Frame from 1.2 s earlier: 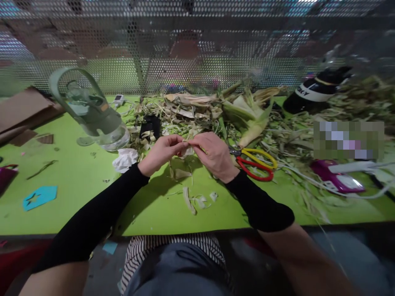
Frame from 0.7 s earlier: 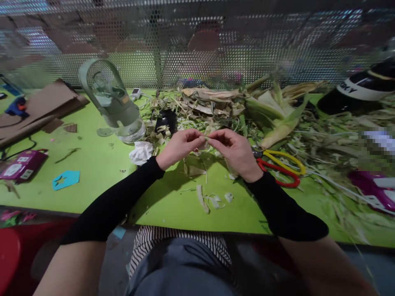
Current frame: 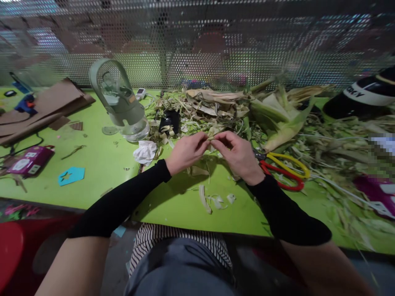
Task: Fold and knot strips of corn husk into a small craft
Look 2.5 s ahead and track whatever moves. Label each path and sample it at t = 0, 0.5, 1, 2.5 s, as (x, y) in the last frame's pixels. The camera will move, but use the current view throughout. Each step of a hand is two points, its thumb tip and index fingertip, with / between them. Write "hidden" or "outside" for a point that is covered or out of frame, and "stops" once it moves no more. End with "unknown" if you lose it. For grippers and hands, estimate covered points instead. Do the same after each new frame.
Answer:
scissors with red and yellow handles: (279, 169) (279, 169) (279, 169) (268, 159)
right hand: (210, 141)/(211, 142) (211, 141)/(211, 146) (213, 141)/(213, 147) (279, 169)/(286, 165)

